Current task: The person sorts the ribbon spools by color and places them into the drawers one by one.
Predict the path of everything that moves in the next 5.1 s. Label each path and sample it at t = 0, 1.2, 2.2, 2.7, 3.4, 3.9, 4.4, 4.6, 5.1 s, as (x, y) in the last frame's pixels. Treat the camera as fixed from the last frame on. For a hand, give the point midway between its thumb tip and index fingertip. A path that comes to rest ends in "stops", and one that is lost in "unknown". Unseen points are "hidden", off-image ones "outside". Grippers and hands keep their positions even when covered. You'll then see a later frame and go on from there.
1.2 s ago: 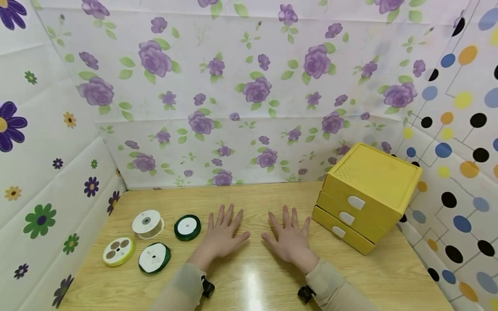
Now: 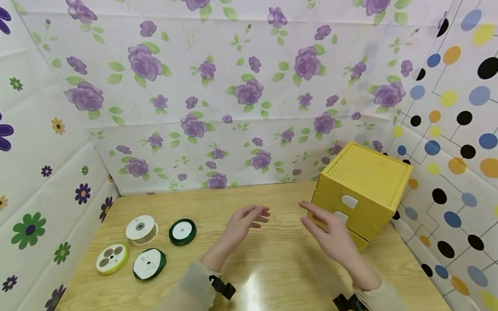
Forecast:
yellow three-drawer cabinet: (362, 193) (362, 193) (358, 194) (351, 194) (332, 196) (314, 196) (295, 196) (290, 196) (279, 196)
yellow top drawer with white handle: (350, 205) (350, 205) (349, 207) (345, 210) (329, 214) (313, 216) (296, 217) (291, 216) (280, 216)
left hand: (262, 206) (314, 170) (316, 174) (312, 177) (296, 179) (277, 186) (258, 189) (253, 190) (242, 191)
right hand: (296, 209) (389, 182) (389, 188) (382, 189) (361, 187) (342, 185) (323, 183) (317, 183) (305, 182)

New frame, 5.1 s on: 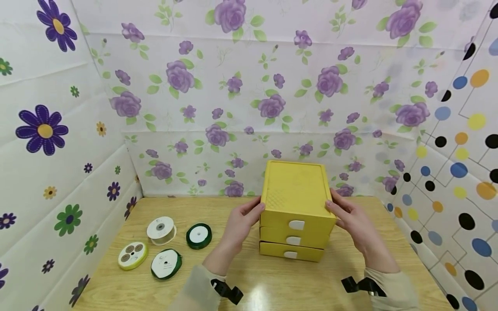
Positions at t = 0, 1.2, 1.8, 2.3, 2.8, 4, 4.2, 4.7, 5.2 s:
yellow three-drawer cabinet: (296, 206) (283, 203) (280, 199) (277, 197) stops
yellow top drawer with white handle: (296, 226) (285, 220) (281, 216) (279, 214) stops
left hand: (260, 199) (249, 196) (246, 193) (244, 191) (243, 189) (260, 216) (265, 216) (270, 214) (275, 212)

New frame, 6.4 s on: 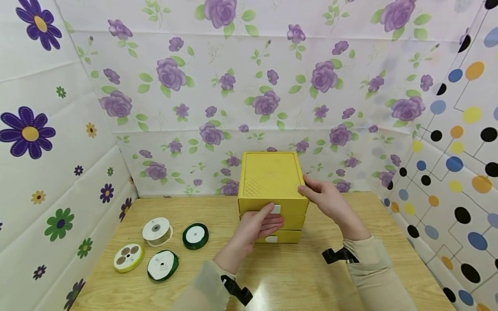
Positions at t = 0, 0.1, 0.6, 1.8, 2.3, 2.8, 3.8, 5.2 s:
yellow top drawer with white handle: (273, 209) (273, 209) (273, 211) (275, 218) (275, 222) (276, 226) (276, 228) (276, 230)
left hand: (274, 208) (274, 208) (274, 210) (274, 224) (275, 229) (276, 234) (277, 239) (248, 262)

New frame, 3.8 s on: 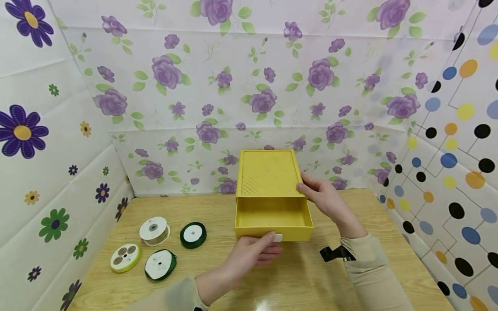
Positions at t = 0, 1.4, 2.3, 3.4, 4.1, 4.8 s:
left hand: (275, 237) (246, 260) (199, 227) stops

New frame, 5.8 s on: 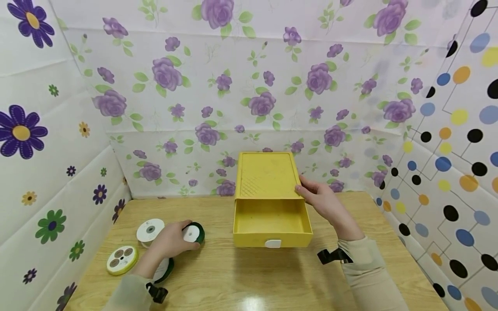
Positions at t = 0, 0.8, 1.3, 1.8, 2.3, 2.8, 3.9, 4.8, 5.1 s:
dark green ribbon spool with small white center: (193, 234) (200, 221) (223, 210) (262, 208) (282, 208) (290, 213) (292, 222) stops
left hand: (195, 230) (204, 217) (227, 207) (266, 207) (285, 209) (292, 212) (293, 220) stops

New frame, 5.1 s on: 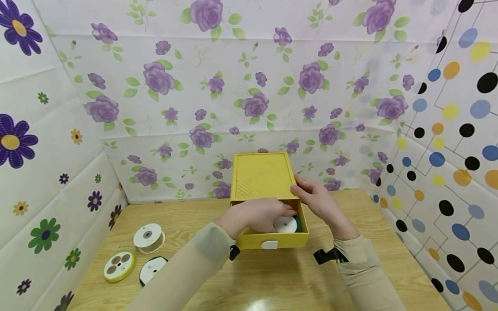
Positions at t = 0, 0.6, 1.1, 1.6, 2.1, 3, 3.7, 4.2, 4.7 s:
left hand: (286, 222) (287, 220) (290, 219) (283, 216) (266, 215) (212, 228) (175, 251) (162, 262) (162, 267)

